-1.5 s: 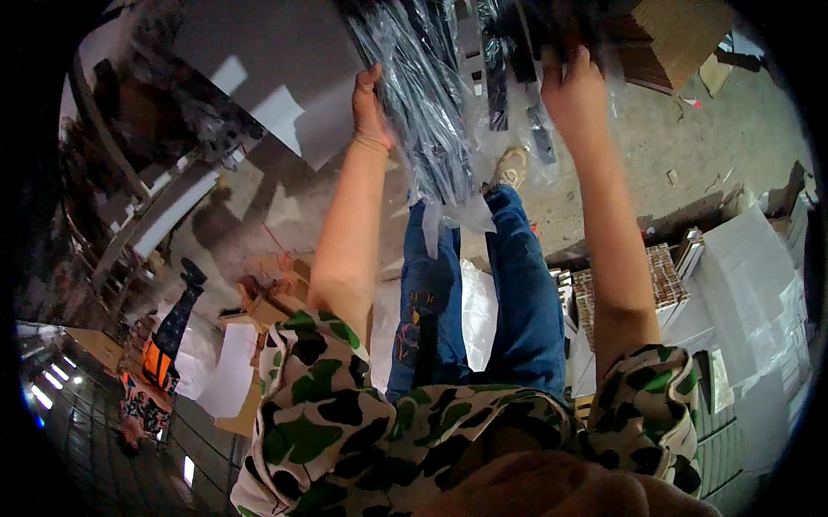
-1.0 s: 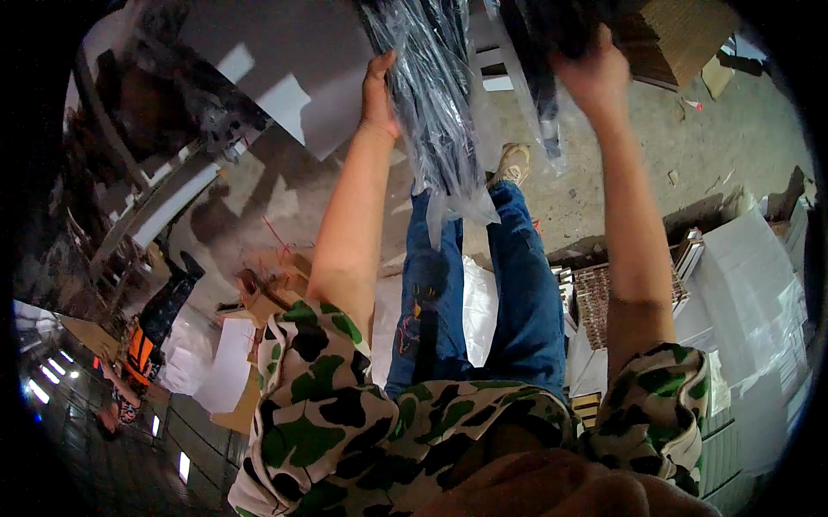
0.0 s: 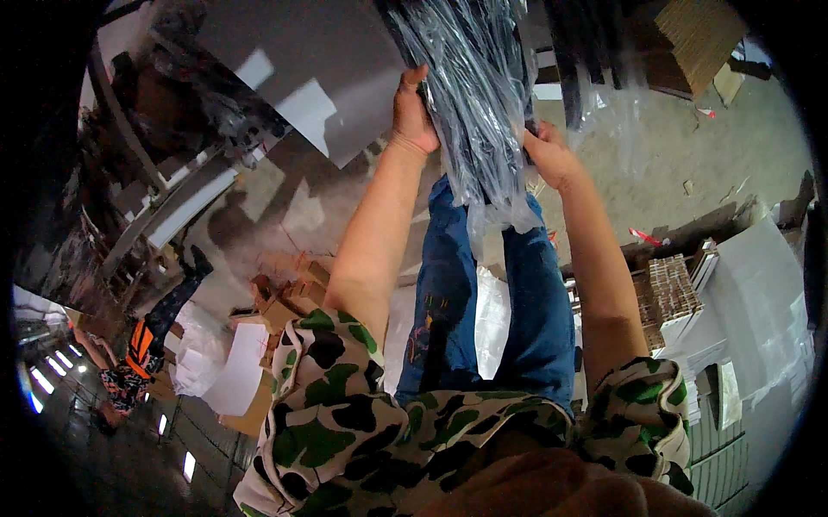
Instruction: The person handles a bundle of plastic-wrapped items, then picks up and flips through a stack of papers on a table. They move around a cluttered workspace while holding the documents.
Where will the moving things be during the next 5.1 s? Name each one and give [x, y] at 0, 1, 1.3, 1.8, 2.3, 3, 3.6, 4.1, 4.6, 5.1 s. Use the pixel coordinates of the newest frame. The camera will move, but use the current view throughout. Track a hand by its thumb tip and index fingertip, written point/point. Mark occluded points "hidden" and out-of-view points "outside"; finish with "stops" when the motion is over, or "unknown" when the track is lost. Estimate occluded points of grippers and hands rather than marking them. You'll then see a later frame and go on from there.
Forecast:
bundle of plastic-wrapped black strips: [472, 97] [475, 100] [478, 104] [476, 103] [469, 105] [467, 109] [485, 104] [465, 84] [462, 79] [459, 89]
smaller bunch of plastic-wrapped black strips: [589, 52] [589, 52] [589, 52] [589, 52] [589, 52] [589, 52] [589, 52] [557, 60] [574, 42] [586, 83]
left hand: [421, 62]/[447, 58] [419, 62]/[443, 56] [414, 65]/[435, 60] [415, 68]/[435, 61] [468, 94]/[439, 70] [444, 107]/[446, 94] [475, 88]/[456, 57] [464, 47]/[415, 41] [471, 53]/[451, 31] [462, 67]/[451, 43]
right hand: [511, 128]/[504, 126] [522, 113]/[509, 108] [550, 121]/[536, 116] [524, 127]/[513, 121] [488, 141]/[480, 122] [493, 133]/[485, 120] [502, 112]/[505, 94] [557, 82]/[565, 74] [570, 51]/[595, 47] [505, 126]/[524, 100]

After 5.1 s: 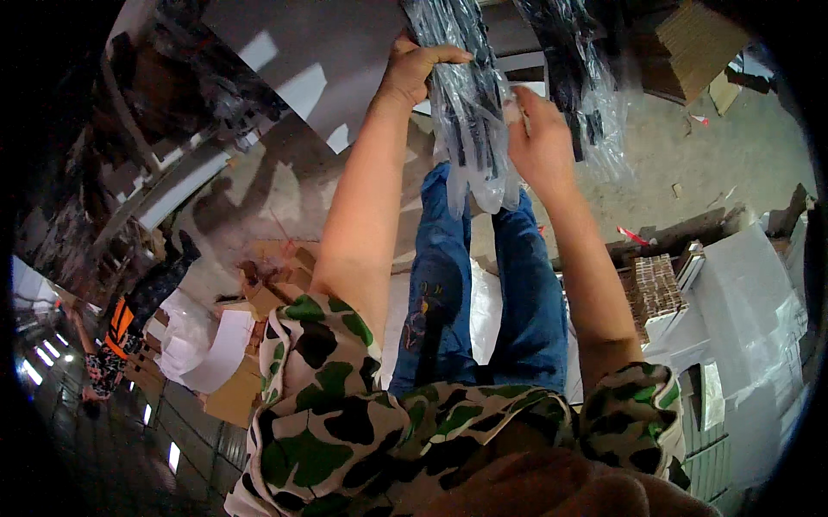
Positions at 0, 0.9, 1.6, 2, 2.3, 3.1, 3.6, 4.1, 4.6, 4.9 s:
bundle of plastic-wrapped black strips: [463, 80] [461, 83] [457, 94] [430, 91] [432, 92] [433, 97] [456, 96] [449, 94] [462, 97] [440, 86]
left hand: [467, 59]/[459, 36] [443, 48]/[441, 34] [441, 63]/[439, 47] [435, 65]/[432, 52] [421, 59]/[422, 58] [435, 66]/[433, 48] [425, 61]/[420, 59] [422, 81]/[424, 60] [440, 68]/[427, 41] [458, 77]/[450, 54]
right hand: [505, 117]/[525, 95] [511, 102]/[541, 91] [482, 124]/[474, 111] [516, 103]/[539, 86] [460, 125]/[493, 86] [509, 104]/[503, 95] [484, 106]/[491, 92] [495, 121]/[493, 102] [481, 133]/[485, 99] [502, 121]/[511, 93]

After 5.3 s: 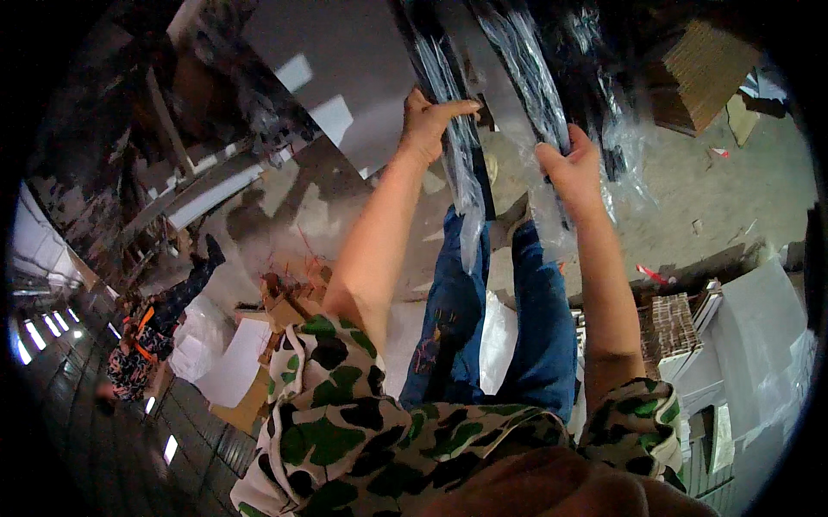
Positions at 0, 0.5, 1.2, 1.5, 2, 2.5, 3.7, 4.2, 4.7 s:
bundle of plastic-wrapped black strips: [446, 97] [488, 76] [490, 103] [471, 114] [482, 111] [534, 55] stops
left hand: [475, 107]/[459, 88] [506, 63]/[488, 47] [468, 64]/[443, 45] [458, 72]/[457, 63] [456, 74]/[420, 54] [483, 37]/[464, 37] unknown
right hand: [541, 144]/[545, 129] [549, 78]/[561, 71] [579, 74]/[603, 42] [508, 137]/[497, 114] [528, 141]/[524, 119] [675, 167]/[676, 156] [619, 16]/[618, 14] [612, 33]/[618, 36] [608, 34]/[612, 30]

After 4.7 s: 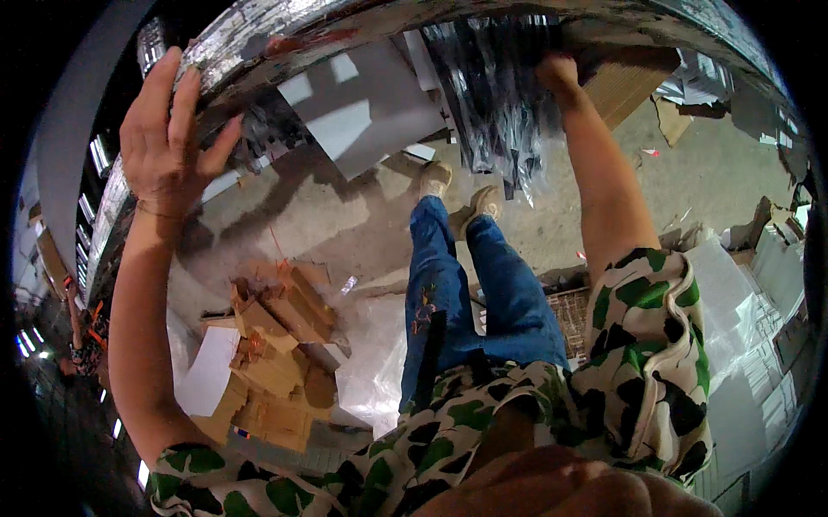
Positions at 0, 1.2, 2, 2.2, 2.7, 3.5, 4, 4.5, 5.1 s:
single long black strip: hidden [530, 42] [256, 218] [234, 204] [233, 204] hidden hidden hidden hidden
left hand: [226, 107]/[199, 63] [244, 99]/[206, 52] [357, 388]/[350, 382] [390, 393]/[386, 386] [379, 392]/[377, 387] [355, 377]/[353, 369] [342, 321]/[337, 307] [445, 309]/[448, 290] [502, 199]/[499, 178]
right hand: [536, 65]/[540, 61] [528, 87]/[533, 105] [275, 229]/[281, 237] [242, 206]/[247, 213] [242, 208]/[249, 217] [452, 280]/[462, 272] [518, 345]/[521, 346] [511, 342]/[507, 340] [545, 350]/[544, 346]

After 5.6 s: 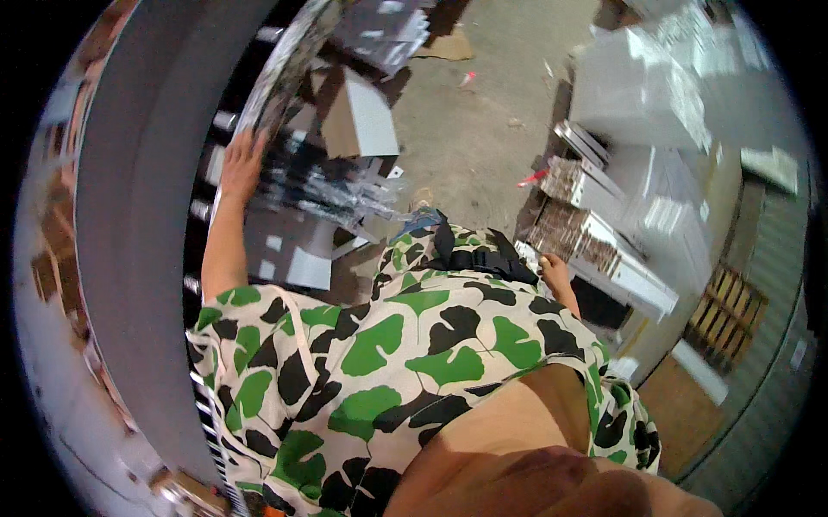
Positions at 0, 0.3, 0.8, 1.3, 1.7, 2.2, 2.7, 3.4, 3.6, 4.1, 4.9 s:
left hand: [251, 158]/[260, 131] [258, 163]/[266, 139] [261, 167]/[271, 140] [258, 169]/[268, 146] [328, 92]/[327, 73] outside outside outside stops
right hand: [540, 260]/[541, 255] [516, 298]/[517, 296] [487, 330]/[486, 331] [504, 302]/[504, 302] [524, 164]/[523, 162] [456, 57]/[455, 58] [383, 18]/[383, 19] [371, 19]/[370, 20] [384, 35]/[387, 43] [400, 34]/[417, 42] [404, 33]/[422, 39]

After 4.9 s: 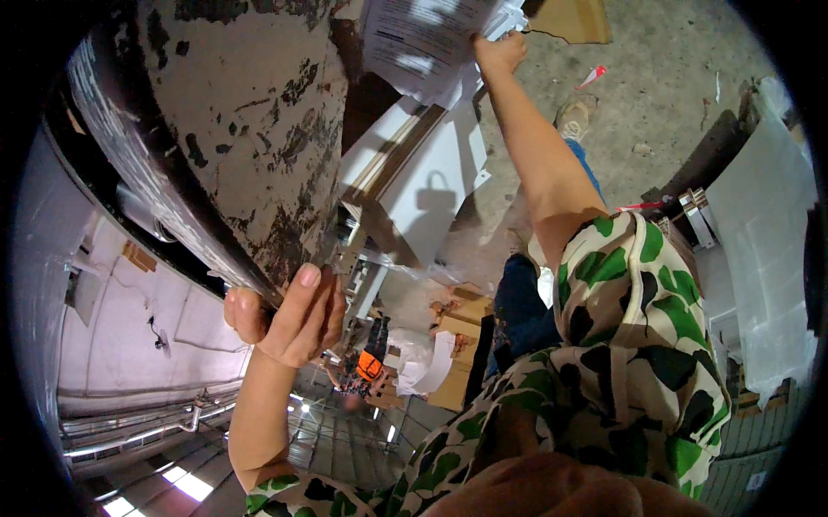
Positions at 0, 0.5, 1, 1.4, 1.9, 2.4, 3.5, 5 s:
stack of printed papers: [424, 39] [430, 32] [439, 33] [648, 224] outside [643, 512] hidden hidden
left hand: [329, 290]/[323, 276] [324, 284]/[325, 277] [330, 279]/[325, 268] [328, 262]/[323, 258] outside outside unknown
right hand: [475, 34]/[513, 36] [462, 27]/[478, 29] [461, 30]/[480, 25] [681, 221]/[692, 195] unknown

